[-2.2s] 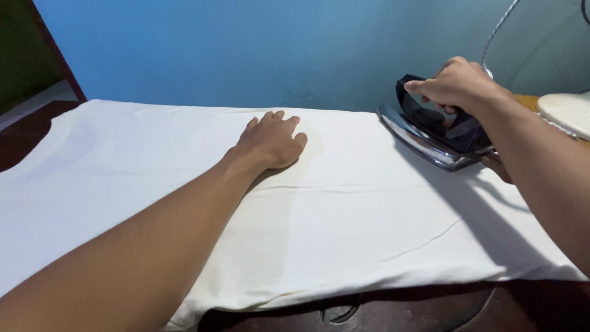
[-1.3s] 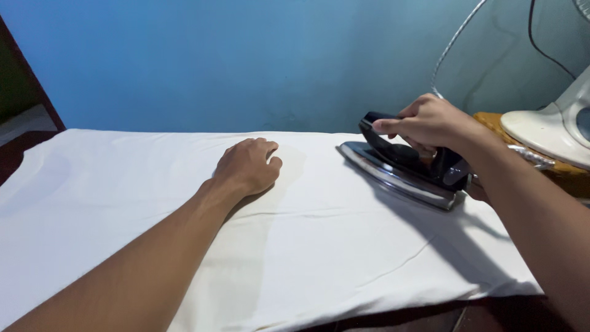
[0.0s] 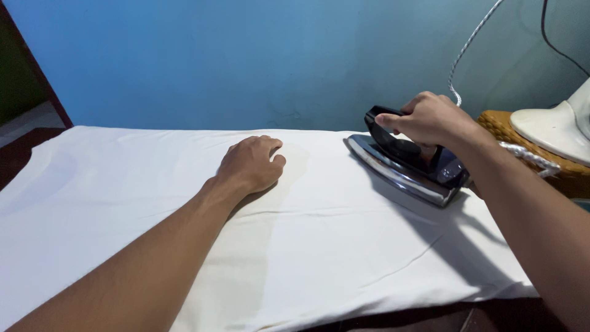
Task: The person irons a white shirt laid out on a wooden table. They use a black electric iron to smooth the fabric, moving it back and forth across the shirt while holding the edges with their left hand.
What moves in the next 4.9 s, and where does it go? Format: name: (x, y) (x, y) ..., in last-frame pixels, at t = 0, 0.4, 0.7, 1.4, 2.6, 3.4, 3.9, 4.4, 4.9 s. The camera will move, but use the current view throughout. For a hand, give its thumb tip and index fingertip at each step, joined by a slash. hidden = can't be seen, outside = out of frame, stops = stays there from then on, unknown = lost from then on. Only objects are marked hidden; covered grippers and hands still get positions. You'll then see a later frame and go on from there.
black electric iron: (410, 160) (404, 159) (399, 177) (400, 152) (414, 153) (471, 143) (450, 147) (398, 152) (354, 153)
white shirt: (256, 227) (256, 227) (256, 227) (256, 227) (256, 227) (258, 246) (263, 255) (252, 261) (247, 266)
left hand: (277, 158)/(276, 147) (278, 157)/(277, 146) (279, 157)/(276, 144) (279, 158)/(277, 147) (279, 156)/(277, 145) (336, 206)/(330, 170) (381, 284)/(367, 218) (229, 160)/(221, 145) (240, 149)/(227, 134)
right hand: (378, 120)/(406, 128) (372, 116)/(401, 128) (372, 141)/(400, 155) (369, 106)/(400, 116) (384, 111)/(411, 130) (442, 96)/(466, 117) (412, 99)/(441, 117) (363, 112)/(390, 133) (326, 127)/(346, 137)

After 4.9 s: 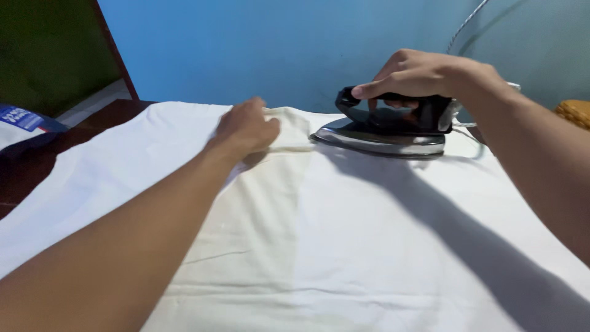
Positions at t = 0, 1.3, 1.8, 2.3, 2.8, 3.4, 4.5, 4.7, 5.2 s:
black electric iron: (387, 124) (418, 127) (398, 136) (425, 125) (379, 138) (460, 129) (459, 131) (472, 131) (389, 134)
left hand: (273, 121)/(259, 107) (314, 126)/(314, 114) (294, 117)/(305, 113) (309, 127)/(294, 108) (289, 122)/(295, 109) (294, 122)/(292, 106) (287, 125)/(292, 107) (287, 124)/(293, 109) (278, 111)/(287, 94)
right hand: (359, 97)/(380, 109) (379, 95)/(405, 103) (362, 100)/(394, 116) (393, 85)/(418, 101) (354, 100)/(379, 118) (448, 89)/(462, 109) (442, 92)/(460, 110) (457, 93)/(474, 110) (362, 94)/(377, 107)

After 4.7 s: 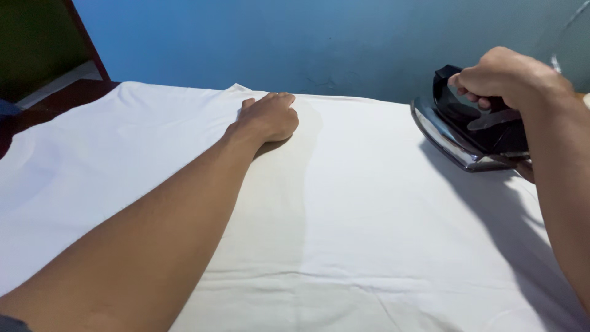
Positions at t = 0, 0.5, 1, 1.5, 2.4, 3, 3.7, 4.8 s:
black electric iron: (470, 124) (387, 125) (338, 117) (361, 118) (435, 127) (430, 126) (430, 125) (433, 131)
left hand: (283, 112)/(289, 97) (274, 98)/(284, 80) (256, 109)/(264, 97) (290, 110)/(288, 96) (320, 123)/(318, 104) (318, 121)/(318, 102) (318, 120)/(318, 104) (310, 119)/(310, 102)
right hand: (457, 85)/(473, 103) (362, 82)/(377, 96) (308, 71)/(325, 90) (335, 76)/(362, 94) (410, 85)/(434, 102) (409, 84)/(433, 101) (407, 85)/(431, 104) (404, 92)/(426, 109)

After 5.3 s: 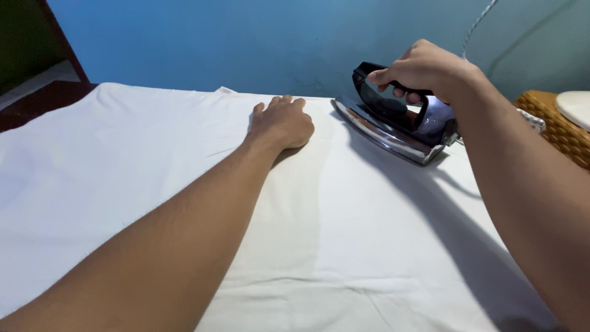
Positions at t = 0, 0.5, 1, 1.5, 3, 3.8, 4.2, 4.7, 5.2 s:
black electric iron: (396, 118) (402, 124) (385, 120) (393, 135) (376, 123) (371, 121) (433, 127) (433, 128) (361, 131)
left hand: (299, 119)/(298, 101) (301, 119)/(301, 101) (296, 123)/(294, 109) (285, 116)/(292, 104) (287, 114)/(286, 100) (285, 114)/(288, 101) (284, 114)/(288, 100) (280, 115)/(283, 93) (279, 109)/(278, 89)
right hand: (373, 80)/(391, 92) (378, 87)/(395, 101) (360, 80)/(378, 91) (373, 102)/(401, 113) (350, 79)/(373, 93) (345, 78)/(372, 95) (411, 83)/(427, 102) (407, 87)/(426, 100) (329, 88)/(357, 105)

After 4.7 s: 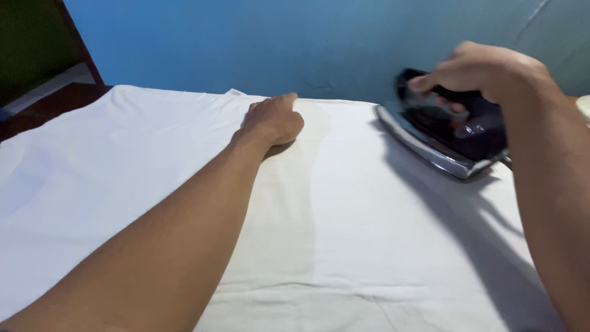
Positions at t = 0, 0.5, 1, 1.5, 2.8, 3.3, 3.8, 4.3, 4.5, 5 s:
black electric iron: (442, 129) (369, 132) (459, 125) (382, 129) (393, 126) (374, 128) (374, 121) (429, 131) (459, 130) (459, 125)
left hand: (287, 116)/(290, 94) (286, 111)/(285, 91) (282, 112)/(283, 98) (224, 115)/(229, 102) (214, 115)/(212, 94) (285, 111)/(282, 105) (300, 115)/(298, 114) (291, 114)/(292, 101) stops
right hand: (416, 88)/(435, 100) (336, 89)/(365, 107) (444, 84)/(458, 98) (349, 90)/(372, 105) (366, 85)/(388, 100) (347, 92)/(364, 105) (344, 81)/(363, 95) (405, 88)/(429, 105) (436, 88)/(451, 102) (438, 85)/(462, 100)

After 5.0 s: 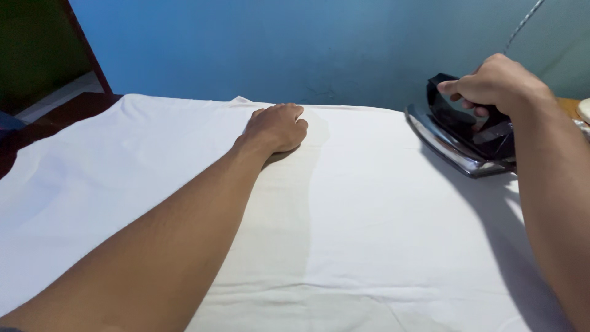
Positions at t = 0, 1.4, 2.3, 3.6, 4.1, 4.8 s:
black electric iron: (463, 131) (371, 130) (199, 123) (190, 133) (182, 130) (187, 127)
white shirt: (267, 231) (267, 231) (250, 249) (250, 252) (248, 254) (246, 254)
left hand: (297, 122)/(297, 110) (197, 113)/(204, 102) (108, 134)/(123, 122) (89, 140)/(82, 137) (87, 140)/(74, 137) (79, 138)/(78, 138)
right hand: (441, 92)/(466, 106) (339, 100)/(370, 111) (153, 85)/(193, 97) (140, 105)/(163, 110) (125, 98)/(164, 105) (138, 91)/(169, 95)

